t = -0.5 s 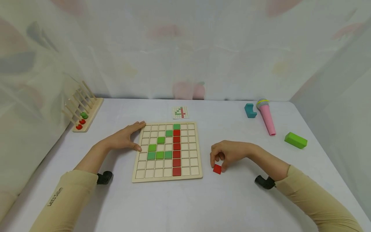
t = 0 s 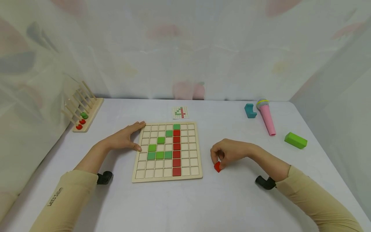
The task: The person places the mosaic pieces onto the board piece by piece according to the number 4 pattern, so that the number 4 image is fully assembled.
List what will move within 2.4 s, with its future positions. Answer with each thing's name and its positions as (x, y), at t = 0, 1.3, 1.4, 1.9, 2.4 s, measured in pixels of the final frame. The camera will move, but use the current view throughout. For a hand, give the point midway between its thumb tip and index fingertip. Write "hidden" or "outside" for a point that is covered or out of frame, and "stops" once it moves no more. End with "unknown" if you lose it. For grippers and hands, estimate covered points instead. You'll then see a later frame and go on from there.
red square mosaic tile: (217, 167) (200, 148) (198, 149) (187, 150) (185, 152)
right hand: (214, 167) (195, 148) (193, 148) (183, 148) (181, 151)

